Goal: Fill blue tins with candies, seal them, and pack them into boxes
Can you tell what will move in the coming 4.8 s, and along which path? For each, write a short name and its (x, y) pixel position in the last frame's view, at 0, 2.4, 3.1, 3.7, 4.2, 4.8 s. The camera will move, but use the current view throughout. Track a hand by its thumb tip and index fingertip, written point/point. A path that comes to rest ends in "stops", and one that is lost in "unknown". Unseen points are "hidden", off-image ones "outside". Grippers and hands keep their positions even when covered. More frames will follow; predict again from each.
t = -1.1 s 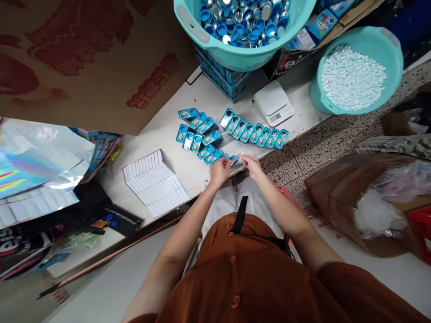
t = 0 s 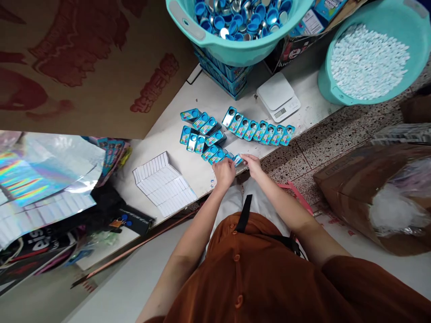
white gridded sticker backing sheet: (163, 184) hidden outside outside stops
holographic sticker sheet: (44, 169) (44, 169) (44, 169) (43, 165) outside (112, 298)
blue candy tin: (238, 161) (190, 172) stops

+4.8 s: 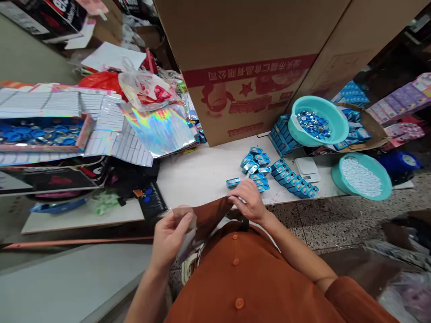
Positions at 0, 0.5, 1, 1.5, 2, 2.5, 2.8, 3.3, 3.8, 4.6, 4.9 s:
holographic sticker sheet: (205, 218) (270, 234) (292, 241) (286, 240) (287, 235) (291, 230) (300, 234) (298, 239) (293, 237) (283, 230) (279, 236)
left hand: (192, 213)/(193, 215) (252, 226)/(251, 217) (267, 231)/(268, 226) (278, 231)/(278, 229) (273, 230)/(271, 233) (269, 220)/(264, 221) (271, 223)/(266, 220) (269, 226)/(263, 222) (271, 226)/(264, 225) (282, 232)/(274, 220) (281, 232)/(276, 224)
right hand: (230, 199)/(227, 198) (282, 215)/(279, 219) (300, 220)/(299, 227) (288, 231)/(284, 230) (290, 233)/(286, 224) (304, 225)/(304, 232) (307, 221)/(315, 229) (303, 224)/(310, 230) (300, 225)/(309, 231) (291, 225)/(286, 211) (282, 227)/(276, 218)

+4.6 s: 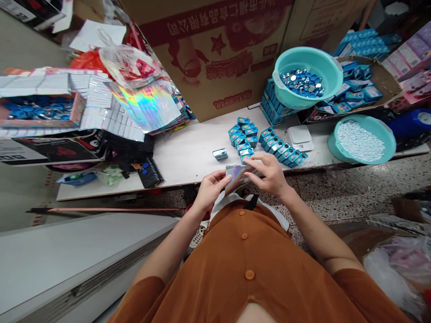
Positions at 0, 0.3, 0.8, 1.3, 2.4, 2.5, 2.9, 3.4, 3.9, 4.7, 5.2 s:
holographic sticker sheet: (236, 177) (233, 182) (247, 187) (258, 183) (243, 175) (243, 172) (244, 163) (250, 158) (254, 165) (248, 168) (260, 167)
blue candy tin: (220, 154) (220, 154) (220, 154) (221, 154) (206, 149) (204, 149) (199, 147) stops
blue candy tin: hidden hidden hidden hidden (234, 135) (234, 135) (228, 138) (236, 153) (245, 145) stops
blue candy tin: hidden hidden hidden hidden (237, 121) (236, 121) (227, 126) (245, 144) stops
left hand: (234, 177)/(234, 172) (234, 179)/(236, 175) (246, 186)/(248, 188) (221, 161)/(218, 148) (240, 129)/(238, 127) (239, 130)/(237, 128) (232, 135)/(229, 135) (234, 152)/(231, 156) (238, 131)/(239, 129) (234, 138)/(233, 138) (258, 146)/(265, 139)
right hand: (248, 174)/(243, 161) (241, 178)/(236, 170) (251, 193)/(249, 184) (263, 187)/(263, 192) (243, 168)/(243, 168) unknown

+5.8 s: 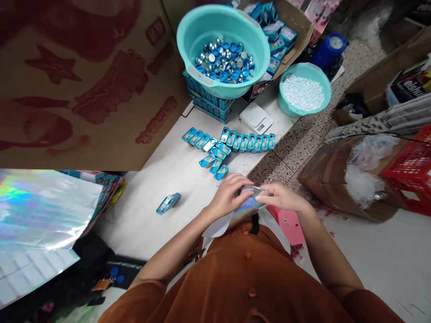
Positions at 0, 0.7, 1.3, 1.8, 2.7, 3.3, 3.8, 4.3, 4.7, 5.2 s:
holographic sticker sheet: (242, 204) (229, 200) (227, 202) (212, 178) (219, 189) (217, 191) (190, 124) (178, 161) stops
blue candy tin: (221, 172) (221, 172) (221, 172) (221, 172) (221, 172) (221, 172) (221, 172) (221, 172) (221, 172) (223, 189)
clear sealing sticker strip: hidden hidden hidden hidden hidden hidden (239, 171) (238, 184) (230, 188) (226, 186)
left hand: (253, 194)/(256, 185) (230, 203)/(237, 200) (226, 204)/(232, 203) (171, 170)/(179, 175) (203, 201)/(213, 187) (203, 192)/(212, 191) (117, 73)/(129, 92) (211, 178)/(211, 178) (224, 189)/(225, 189) (218, 188)/(217, 187)
right hand: (257, 199)/(263, 203) (238, 203)/(226, 196) (235, 211)/(227, 209) (244, 199)/(241, 199) (218, 201)/(206, 192) (215, 193)/(208, 188) (248, 174)/(246, 173) (244, 183)/(244, 183) (238, 187)/(238, 188) (231, 186)/(232, 185)

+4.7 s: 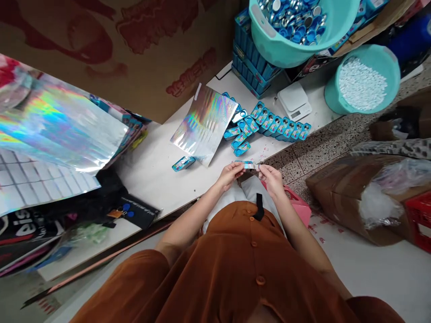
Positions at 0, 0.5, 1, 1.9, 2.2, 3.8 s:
holographic sticker sheet: (204, 124) (204, 124) (204, 124) (204, 124) (204, 124) (189, 141)
clear sealing sticker strip: (251, 166) (244, 163) (242, 163) (243, 164) (243, 164) hidden
left hand: (245, 165)/(244, 165) (236, 162)/(235, 162) stops
right hand: (260, 167)/(259, 168) (249, 164)/(250, 164) (247, 165)/(247, 165) (246, 165)/(250, 166) (245, 166)/(255, 163) (210, 113)/(213, 117)

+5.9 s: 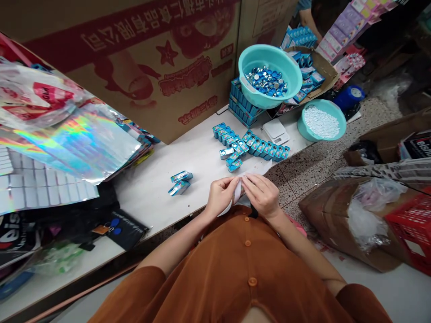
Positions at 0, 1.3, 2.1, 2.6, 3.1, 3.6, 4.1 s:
holographic sticker sheet: (237, 191) (234, 182) (244, 186) (227, 159) (209, 142) (204, 154) (204, 154)
clear sealing sticker strip: hidden hidden hidden (246, 179) (245, 170) (243, 170) (239, 166)
left hand: (240, 179)/(243, 179) (244, 168)/(245, 170) (244, 175)/(246, 179) (214, 135)/(214, 139) (187, 102)/(183, 101) (235, 164)/(237, 165) (236, 166)/(235, 169)
right hand: (245, 188)/(240, 178) (246, 179)/(244, 168) (249, 188)/(246, 184) (258, 183)/(256, 184) (255, 171)/(254, 173) (250, 167)/(251, 169) (243, 164)/(245, 167)

